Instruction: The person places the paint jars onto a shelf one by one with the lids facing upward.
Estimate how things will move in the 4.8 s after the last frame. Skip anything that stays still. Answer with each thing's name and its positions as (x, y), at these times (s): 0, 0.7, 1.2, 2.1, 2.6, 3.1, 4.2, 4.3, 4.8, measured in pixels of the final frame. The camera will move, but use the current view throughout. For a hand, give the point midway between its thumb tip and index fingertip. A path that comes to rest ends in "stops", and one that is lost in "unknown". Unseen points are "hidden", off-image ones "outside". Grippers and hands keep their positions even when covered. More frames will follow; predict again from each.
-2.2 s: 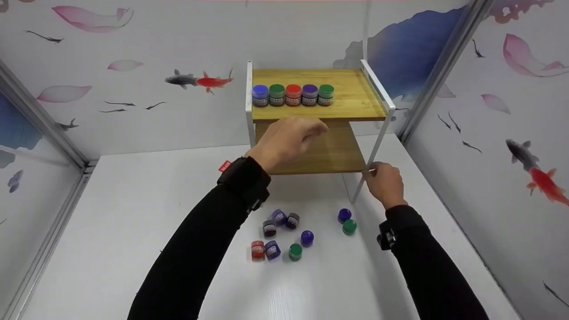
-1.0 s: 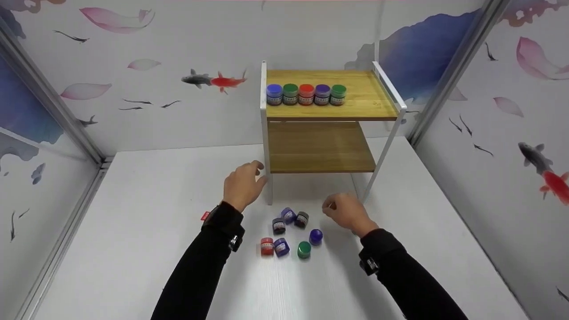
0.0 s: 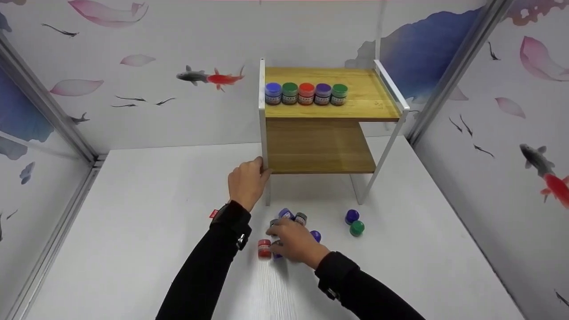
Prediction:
orange-red paint jar: (264, 249) (263, 251) (266, 250) (265, 243) (268, 240) (270, 236) (300, 206) (303, 201) (315, 180)
right hand: (273, 241) (268, 247) (268, 249) (266, 244) (267, 238) (270, 234) (298, 209) (300, 204) (313, 184)

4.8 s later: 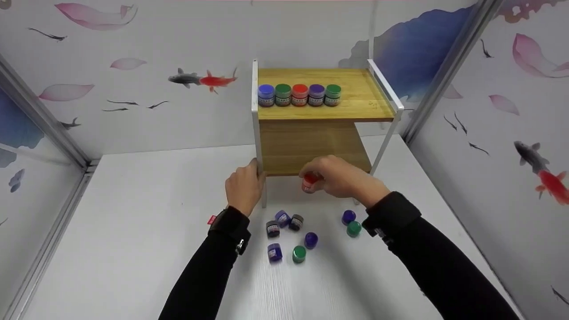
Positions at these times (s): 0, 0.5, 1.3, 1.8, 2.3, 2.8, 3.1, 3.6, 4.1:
orange-red paint jar: (310, 182) (325, 155) (356, 110) (355, 100) (351, 97) stops
right hand: (309, 186) (325, 158) (357, 112) (356, 101) (352, 98) (351, 94) (350, 94) (357, 89) (355, 104)

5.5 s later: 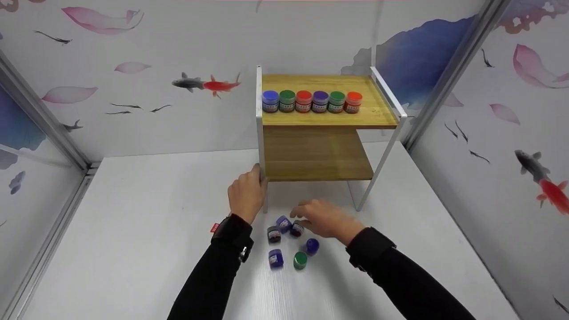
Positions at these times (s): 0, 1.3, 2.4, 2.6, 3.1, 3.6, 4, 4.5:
right hand: (300, 223) (279, 259) (284, 259) (283, 261) (279, 260) (277, 257) (278, 253) (280, 250)

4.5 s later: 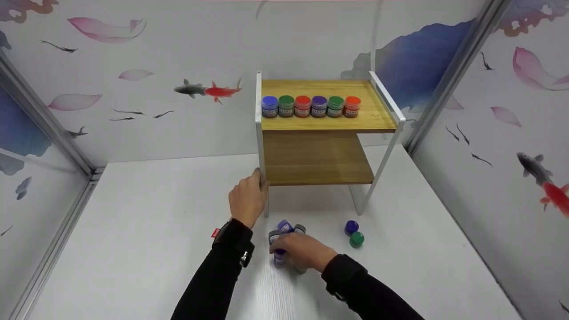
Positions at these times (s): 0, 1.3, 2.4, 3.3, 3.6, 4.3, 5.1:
dark blue paint jar: (280, 256) (287, 241) (298, 213) (311, 180) (315, 171) (336, 140) (374, 120)
right hand: (281, 255) (289, 241) (299, 213) (313, 182) (315, 171) (338, 141) (374, 123)

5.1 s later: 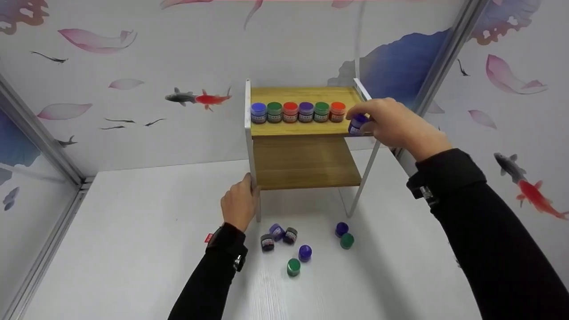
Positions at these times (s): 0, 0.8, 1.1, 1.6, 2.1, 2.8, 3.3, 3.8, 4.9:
dark blue paint jar: (357, 124) (362, 118) (360, 114) (354, 113) stops
right hand: (358, 127) (362, 117) (360, 115) (354, 113) (355, 112) (355, 109) (331, 136) (310, 163) (279, 232)

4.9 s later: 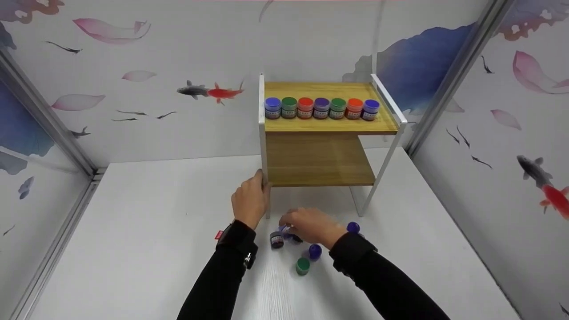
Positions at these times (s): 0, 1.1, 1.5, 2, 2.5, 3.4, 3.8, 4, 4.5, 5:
black paint jar: (276, 240) (275, 241) (275, 245) (276, 246) (277, 248) (278, 248) (277, 248) (278, 246) (280, 240) (284, 228)
right hand: (289, 230) (279, 240) (279, 247) (279, 249) (279, 253) (280, 255) (278, 247) (280, 243) (282, 239) (286, 227)

